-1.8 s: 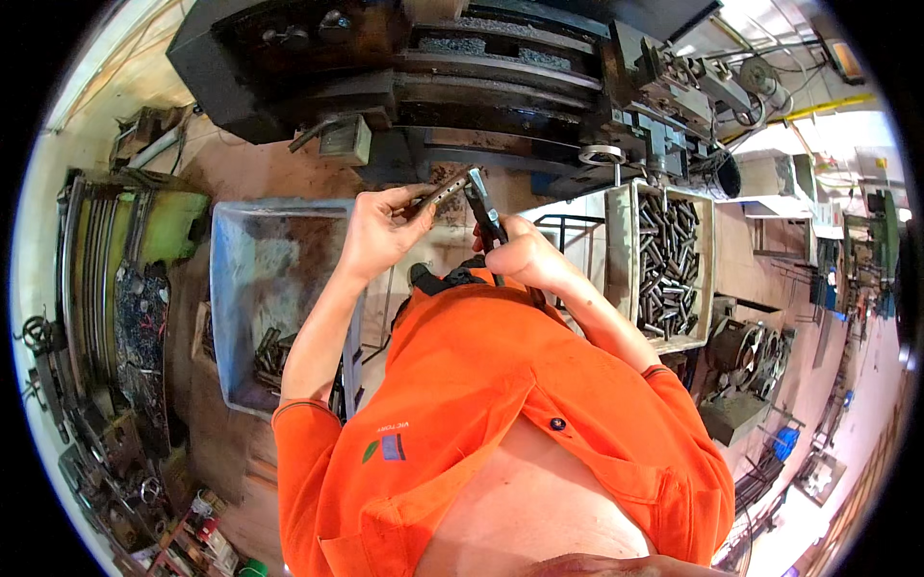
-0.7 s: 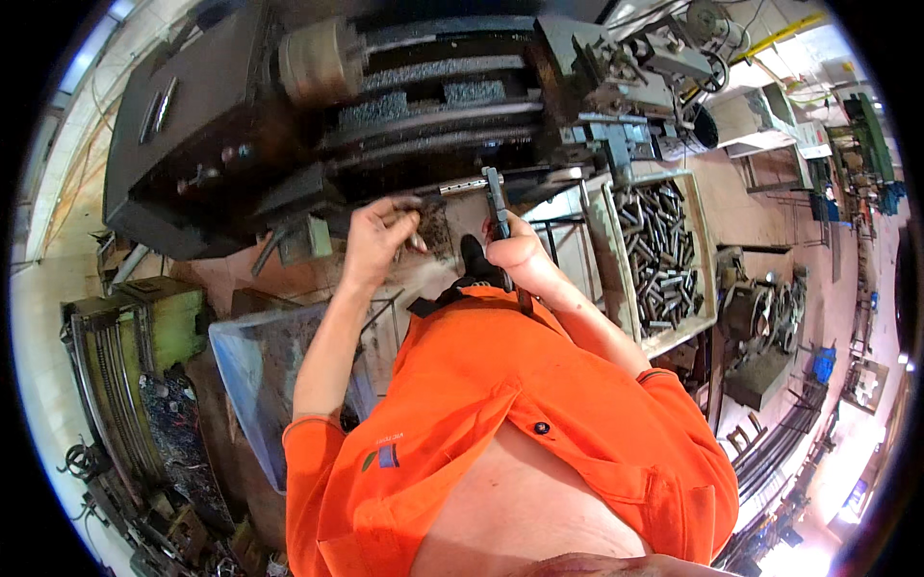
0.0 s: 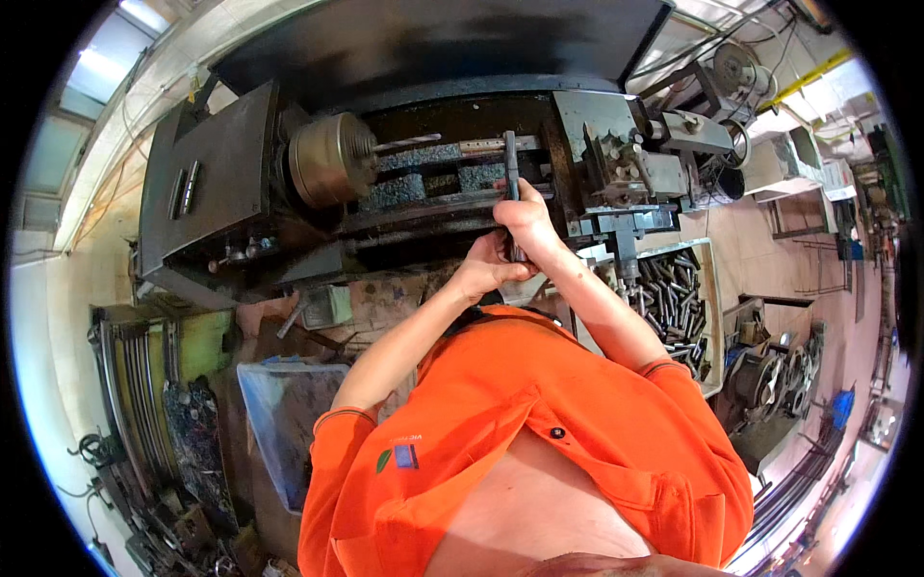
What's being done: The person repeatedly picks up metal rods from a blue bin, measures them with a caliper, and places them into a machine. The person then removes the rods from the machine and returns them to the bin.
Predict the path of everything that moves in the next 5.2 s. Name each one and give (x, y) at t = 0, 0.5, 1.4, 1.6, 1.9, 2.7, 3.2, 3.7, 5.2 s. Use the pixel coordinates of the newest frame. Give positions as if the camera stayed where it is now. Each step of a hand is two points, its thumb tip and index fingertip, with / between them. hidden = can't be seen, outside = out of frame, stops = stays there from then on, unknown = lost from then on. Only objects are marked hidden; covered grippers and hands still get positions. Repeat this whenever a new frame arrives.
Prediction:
dark metal pliers: (514, 188) (490, 174) (461, 174) (459, 174) (442, 178) (434, 174) (442, 169) (465, 170) (614, 359)
perforated metal rod: (482, 144) (460, 135) (433, 143) (428, 145) (408, 147) (404, 143) (405, 144) (437, 138) hidden
left hand: (532, 269)/(530, 237) (507, 259)/(508, 239) (485, 262)/(473, 253) (483, 267)/(485, 247) (471, 266)/(471, 247) (463, 255)/(462, 248) (476, 252)/(472, 246) (492, 257)/(485, 245) (489, 334)/(482, 306)
right hand: (501, 208)/(498, 195) (476, 192)/(484, 189) (446, 199)/(455, 194) (445, 203)/(451, 199) (430, 202)/(441, 199) (426, 198)/(434, 199) (434, 190)/(438, 192) (453, 188)/(454, 187) (615, 359)/(597, 355)

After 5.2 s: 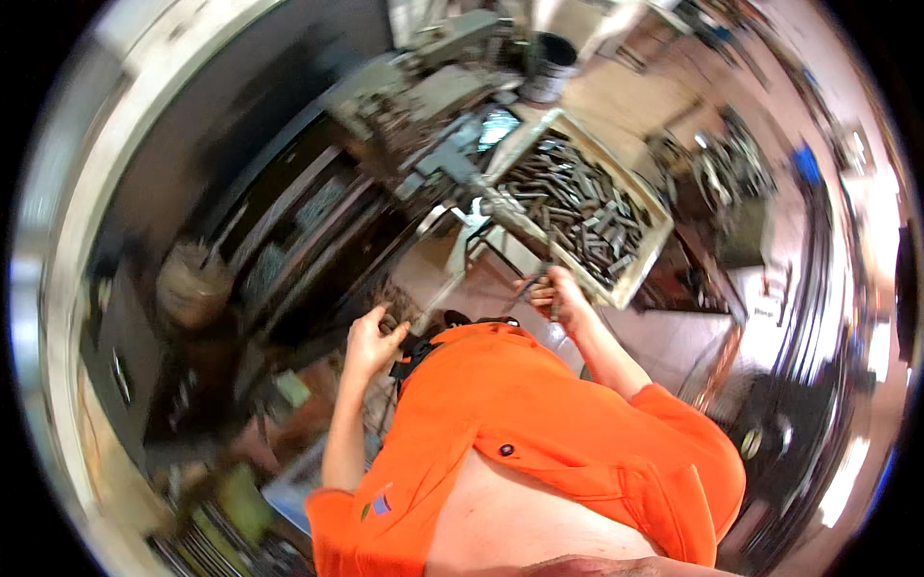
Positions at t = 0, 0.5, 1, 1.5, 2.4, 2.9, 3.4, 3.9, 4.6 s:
dark metal pliers: (544, 270) (533, 263) (443, 325) (433, 346) (439, 337) (435, 333) (350, 422) (370, 407) (383, 376)
perforated metal rod: hidden hidden hidden hidden hidden hidden (307, 477) (324, 426) (341, 382)
left hand: (408, 326)/(391, 307) (384, 413)/(369, 412) (377, 528)/(367, 525) (379, 513)/(375, 512) (380, 513)/(375, 513) (367, 521)/(365, 521) (310, 504)/(305, 485) (322, 455)/(318, 436) (330, 407)/(333, 389)
right hand: (545, 269)/(526, 277) (544, 244)/(523, 260) (440, 312)/(432, 329) (437, 336)/(431, 353) (441, 322)/(434, 338) (437, 316)/(437, 332) (375, 432)/(363, 428) (394, 428)/(392, 416) (400, 402)/(395, 387)

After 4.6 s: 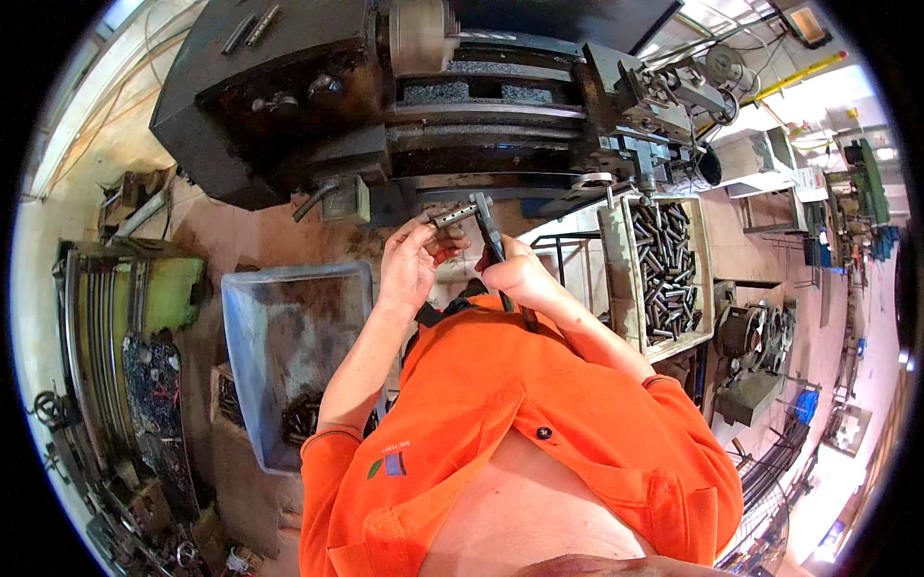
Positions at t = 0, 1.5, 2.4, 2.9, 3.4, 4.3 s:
dark metal pliers: (492, 241) (544, 77) (498, 75) (510, 76) stops
perforated metal rod: (455, 215) (521, 49) (471, 48) (484, 50) stops
left hand: (428, 226)/(443, 214) (568, 138)/(561, 129) (530, 147)/(523, 140) (544, 144)/(535, 139) (546, 144)/(539, 132) (538, 141)/(529, 131)
right hand: (490, 273)/(488, 261) (532, 92)/(533, 90) (492, 92)/(495, 90) (502, 94)/(505, 95) (500, 99)/(504, 94) (491, 93)/(496, 101)

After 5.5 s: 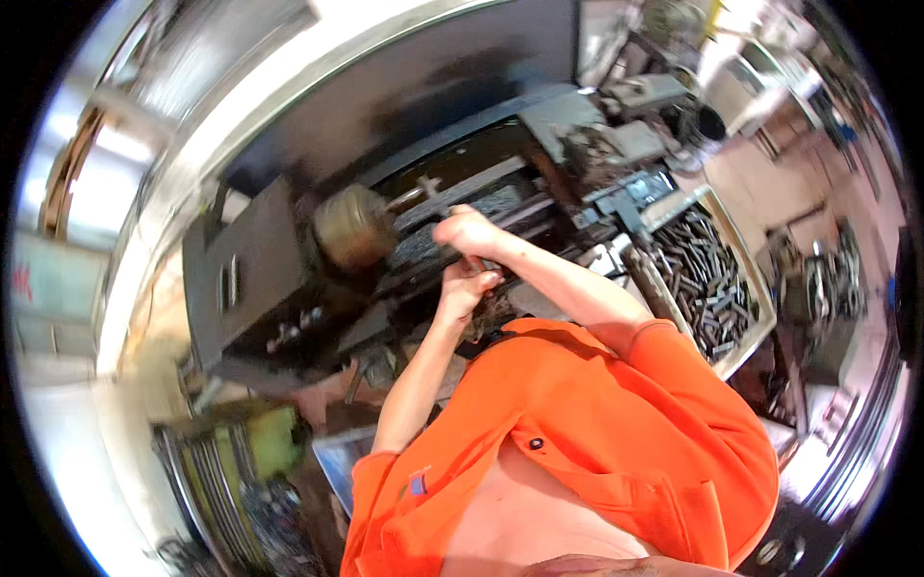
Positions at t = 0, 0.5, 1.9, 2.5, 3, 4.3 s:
dark metal pliers: (446, 216) (537, 235) (594, 339) (541, 377) (548, 379) (503, 401)
perforated metal rod: (411, 195) (523, 189) hidden hidden hidden hidden
left hand: (501, 272)/(494, 269) (544, 314)/(534, 293) (416, 449)/(421, 458) (415, 528)/(409, 531) (415, 521)/(415, 518) (448, 413)/(456, 409)
right hand: (444, 232)/(451, 233) (532, 261)/(531, 242) (602, 339)/(581, 351) (548, 359)/(538, 374) (552, 369)/(565, 375) (520, 428)/(517, 418)

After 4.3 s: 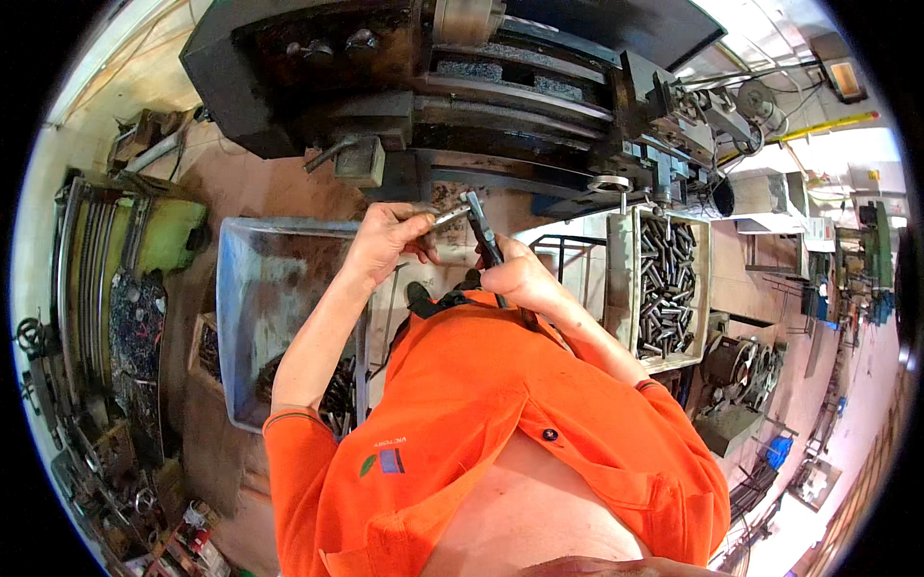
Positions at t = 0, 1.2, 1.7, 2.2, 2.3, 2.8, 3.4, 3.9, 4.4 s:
dark metal pliers: (488, 239) (582, 109) (583, 79) (538, 63) (549, 66) (560, 70) (538, 66) (557, 68) (549, 61)
perforated metal rod: (449, 215) (569, 71) (565, 49) (517, 36) (527, 38) (541, 41) (517, 35) (536, 39) (527, 32)
left hand: (431, 215)/(435, 221) (582, 177)/(578, 157) (602, 136)/(591, 132) (563, 120)/(555, 120) (569, 129)/(561, 125) (567, 132)/(560, 129) (557, 135)/(551, 128) (572, 132)/(562, 129) (567, 126)/(557, 125)
right hand: (492, 277)/(488, 269) (565, 118)/(567, 115) (569, 95)/(566, 90) (528, 83)/(530, 80) (537, 85)/(538, 82) (543, 86)/(545, 82) (531, 83)/(533, 80) (540, 84)/(543, 85) (537, 75)/(536, 78)

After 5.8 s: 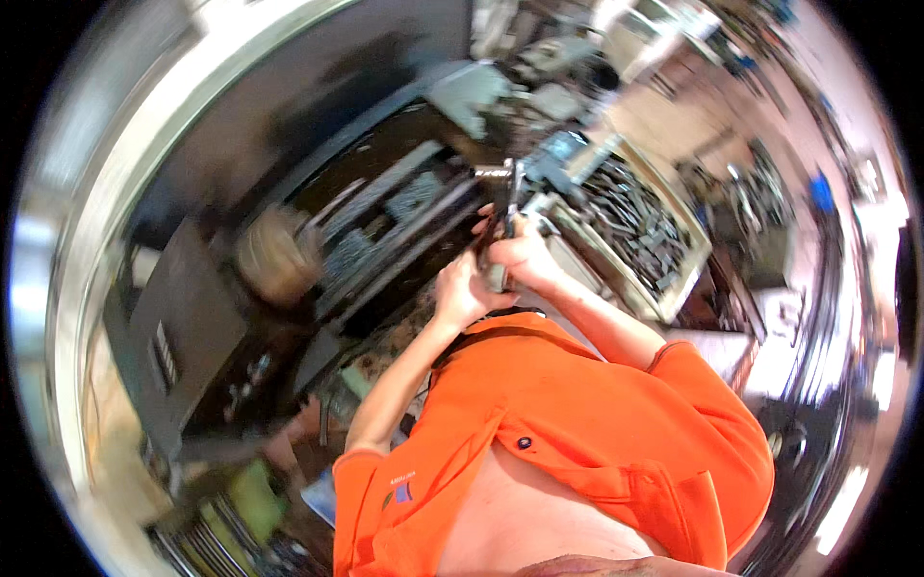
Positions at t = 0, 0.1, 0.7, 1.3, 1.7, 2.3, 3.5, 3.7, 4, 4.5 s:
dark metal pliers: (505, 216) (536, 231) (617, 250) (547, 302) (524, 323) (535, 335) (461, 416) (476, 397) (481, 390) (499, 348)
perforated metal rod: (494, 173) (525, 187) hidden hidden hidden hidden hidden hidden hidden hidden
perforated metal rod: hidden hidden hidden hidden hidden hidden (416, 436) (434, 409) (443, 398) (463, 338)
left hand: (511, 293)/(484, 253) (529, 308)/(504, 266) (493, 337)/(477, 324) (435, 476)/(427, 476) (423, 519)/(418, 524) (418, 523)/(414, 521) (405, 464)/(412, 448) (420, 432)/(430, 422) (427, 414)/(440, 411) (423, 360)/(436, 360)
right hand: (496, 247)/(483, 217) (521, 257)/(510, 230) (625, 238)/(609, 245) (559, 288)/(546, 304) (530, 306)/(518, 324) (541, 318)/(548, 333) (499, 433)/(486, 420) (508, 421)/(493, 405) (510, 415)/(498, 398) (512, 375)/(504, 369)

